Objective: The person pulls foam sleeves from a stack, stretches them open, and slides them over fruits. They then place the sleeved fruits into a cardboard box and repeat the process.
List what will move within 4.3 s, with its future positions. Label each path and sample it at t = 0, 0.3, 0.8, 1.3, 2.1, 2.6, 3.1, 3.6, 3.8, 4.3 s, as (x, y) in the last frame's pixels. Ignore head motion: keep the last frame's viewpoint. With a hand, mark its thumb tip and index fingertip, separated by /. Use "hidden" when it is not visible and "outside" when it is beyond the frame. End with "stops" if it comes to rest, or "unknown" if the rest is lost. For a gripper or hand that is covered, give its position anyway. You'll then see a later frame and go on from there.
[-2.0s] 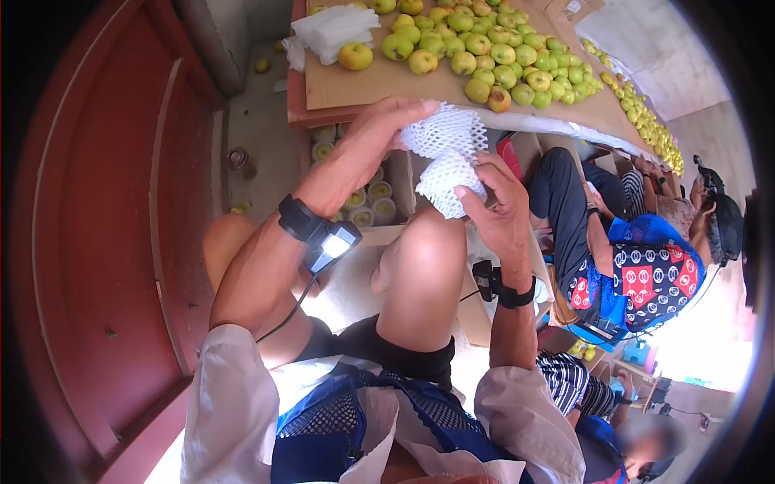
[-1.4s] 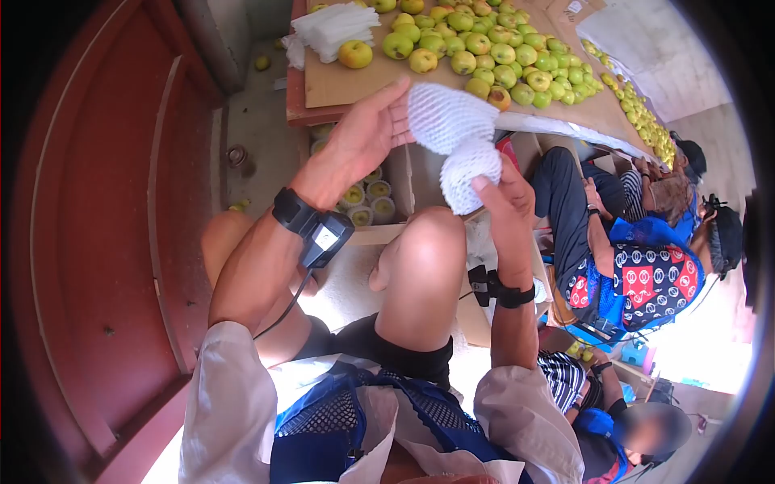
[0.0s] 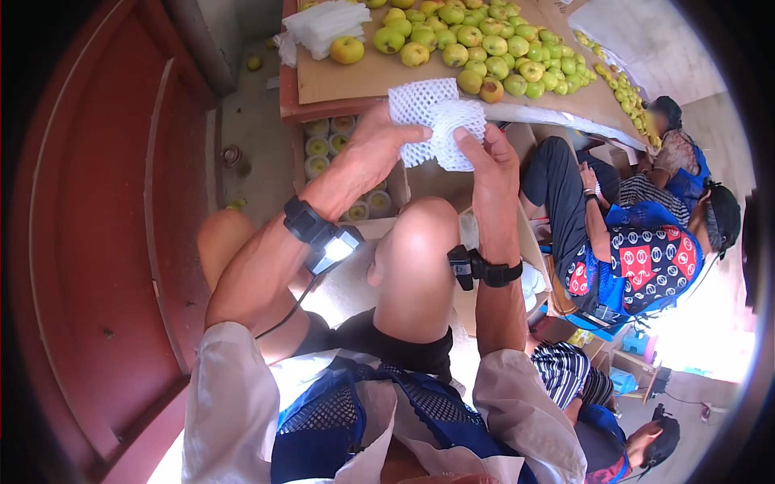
white foam net sleeve: (417, 109) (415, 119) (412, 104) (420, 106) (416, 113) (405, 108) (411, 109) (399, 111) (401, 113) (415, 124)
white foam net sleeve: (458, 133) (471, 134) (481, 115) (467, 114) (464, 103) (472, 103) (468, 104) (454, 103) (455, 108) (471, 121)
left hand: (430, 131)/(439, 108) (411, 130)/(427, 105) (414, 115)/(428, 89) (422, 114)/(435, 91) (437, 90)/(452, 99) (437, 95)/(436, 99) (444, 106)/(442, 104) (418, 96)/(423, 95) (417, 94)/(426, 94) (440, 96)/(452, 100)
right hand: (461, 133)/(458, 123) (476, 133)/(470, 121) (486, 116)/(476, 105) (479, 113)/(465, 100) (476, 108)/(452, 96) (484, 108)/(473, 97) (481, 107)/(467, 95) (499, 109)/(467, 96) (494, 112)/(464, 94) (500, 118)/(477, 100)

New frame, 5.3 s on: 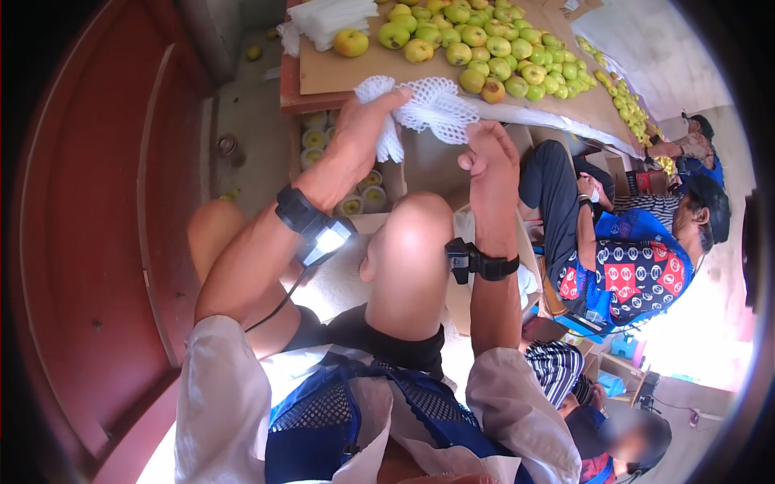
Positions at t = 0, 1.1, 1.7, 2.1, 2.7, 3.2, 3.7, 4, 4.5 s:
white foam net sleeve: (381, 119) (370, 103) (391, 102) (393, 116) (392, 100) (402, 104) (402, 104) (395, 109) (397, 112)
white foam net sleeve: (436, 109) (454, 115) (457, 114) (447, 101) (438, 113) (443, 115) (441, 110) (441, 100) (445, 97)
left hand: (405, 95)/(406, 96) (393, 75)/(391, 89) (428, 100)/(417, 97) (428, 106)/(417, 100) (425, 113)/(415, 95) (436, 112)/(427, 98) (429, 110)/(420, 97) (426, 98)/(418, 91) (423, 90)/(422, 92)
right hand: (475, 127)/(474, 129) (477, 122)/(474, 118) (480, 121)/(477, 116) (466, 115)/(467, 111) (453, 111)/(458, 103) (456, 112)/(474, 111) (440, 119)/(459, 103) (439, 123)/(454, 96) (445, 114)/(458, 91)

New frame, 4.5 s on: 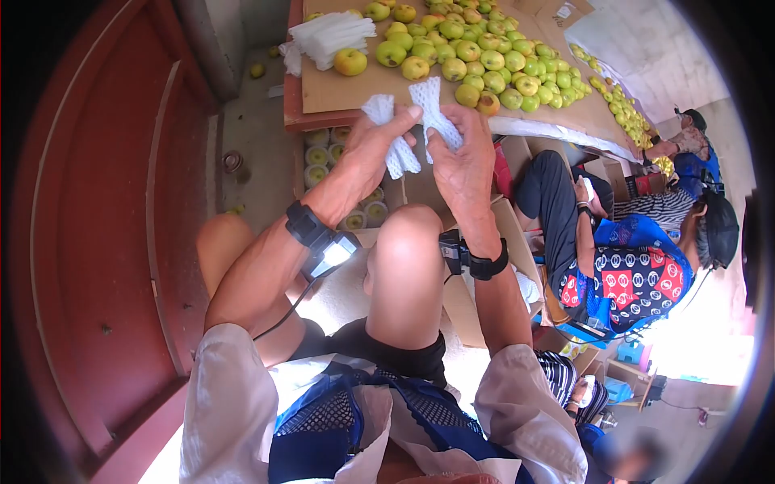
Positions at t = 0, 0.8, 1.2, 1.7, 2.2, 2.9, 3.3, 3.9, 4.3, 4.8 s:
white foam net sleeve: (390, 133) (382, 128) (386, 125) (385, 126) (402, 110) (407, 120) (432, 151) (496, 259) (466, 242) (379, 122)
white foam net sleeve: (435, 117) (406, 141) (401, 135) (394, 134) (412, 106) (415, 117) (439, 147) (505, 257) (473, 238) (385, 120)
left hand: (414, 112)/(414, 113) (400, 103)/(409, 107) (389, 98)/(401, 99) (404, 101)/(405, 111) (433, 113)/(422, 115) (440, 126)/(424, 132) (473, 120)/(458, 160) (542, 131)/(551, 219) (500, 118)/(514, 204) (352, 39)/(367, 65)
right hand: (435, 134)/(447, 111) (400, 155)/(405, 123) (395, 154)/(411, 123) (380, 162)/(387, 133) (373, 153)/(385, 126) (379, 148)/(399, 137) (388, 191)/(402, 166) (512, 333)/(477, 342) (454, 302)/(469, 313) (386, 154)/(406, 124)

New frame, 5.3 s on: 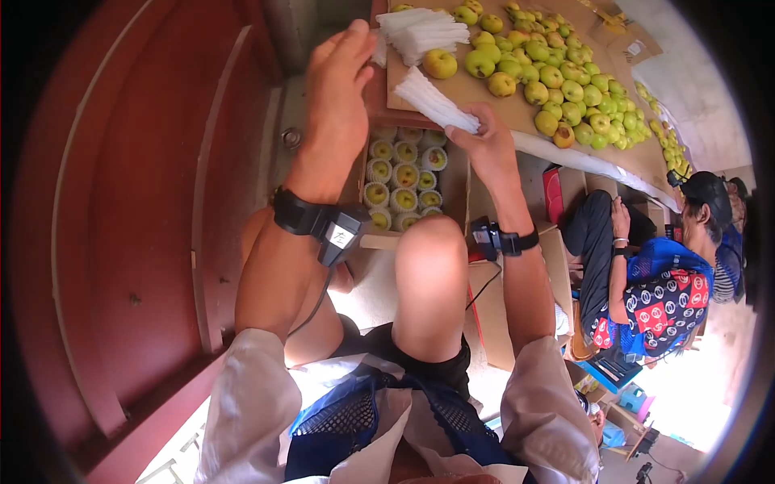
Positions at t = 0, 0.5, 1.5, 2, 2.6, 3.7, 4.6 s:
white foam net sleeve: (434, 105) (425, 82) hidden hidden hidden (430, 83) (430, 83)
white foam net sleeve: (440, 98) (429, 75) hidden hidden hidden (435, 76) (435, 76)
white foam net sleeve: hidden hidden hidden hidden (548, 193) (544, 132) (519, 139)
left hand: (360, 29)/(362, 32) (364, 32)/(365, 29) (444, 50)/(444, 44) (423, 33)/(428, 33) (542, 171)/(519, 185) (537, 139)/(513, 159) (527, 137)/(525, 131)
right hand: (448, 131)/(459, 114) (435, 101)/(453, 82) (556, 275)/(555, 269) (514, 257)/(517, 253) (561, 211)/(556, 207) (562, 155)/(560, 157) (531, 160)/(536, 141)

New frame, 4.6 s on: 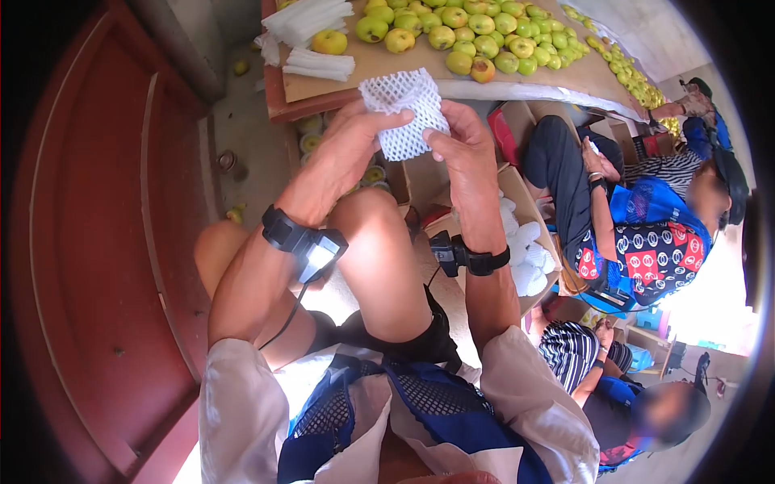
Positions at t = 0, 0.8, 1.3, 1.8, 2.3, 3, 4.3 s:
white foam net sleeve: (404, 113) (407, 126) (403, 126) (395, 127) (400, 132) (415, 144) (410, 152)
left hand: (408, 110)/(413, 98) (399, 101)/(407, 103) (405, 138)/(414, 114) (398, 109)/(413, 105) (401, 102)/(426, 113) (439, 94)/(438, 124) (448, 149)/(447, 146)
right hand: (426, 132)/(431, 105) (420, 120)/(434, 112) (413, 129)/(421, 115) (403, 150)/(403, 125) (409, 155)/(389, 154) (401, 186)/(403, 162) (486, 178)/(485, 161)

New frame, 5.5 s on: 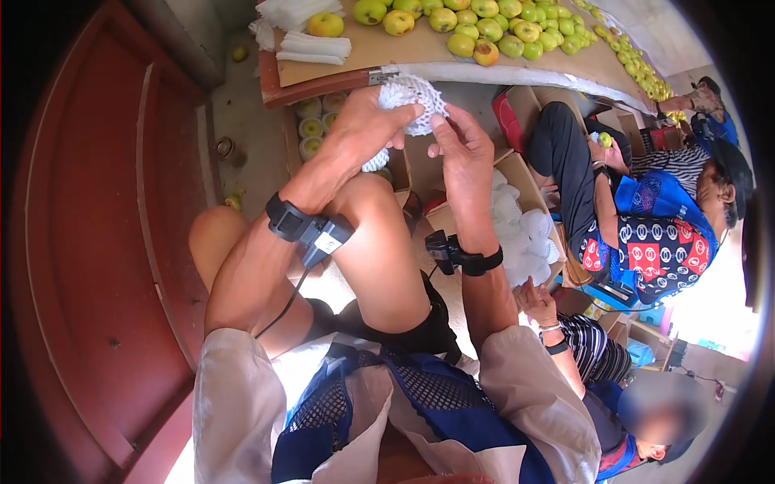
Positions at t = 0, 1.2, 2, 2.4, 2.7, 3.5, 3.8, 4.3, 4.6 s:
white foam net sleeve: (383, 131) (387, 130) (380, 123) (377, 124) (364, 117) (361, 112) (365, 106) (371, 96) (365, 95)
white foam net sleeve: (417, 104) (449, 97) (430, 100) (432, 109) (418, 123) (435, 110) (416, 112) (414, 105) (399, 102)
left hand: (423, 107)/(421, 115) (424, 117)/(421, 116) (412, 94)/(413, 100) (410, 98)/(410, 103) (394, 90)/(397, 99) (406, 97)/(398, 93) (407, 103)/(395, 94) (405, 99)/(396, 99) (393, 96)/(386, 97)
right hand: (433, 120)/(437, 110) (481, 117)/(474, 113) (466, 94)/(465, 86) (454, 114)/(469, 92) (441, 123)/(452, 98) (437, 115)/(434, 101) (423, 112)/(420, 99) (419, 95)/(431, 86) (408, 108)/(414, 86)

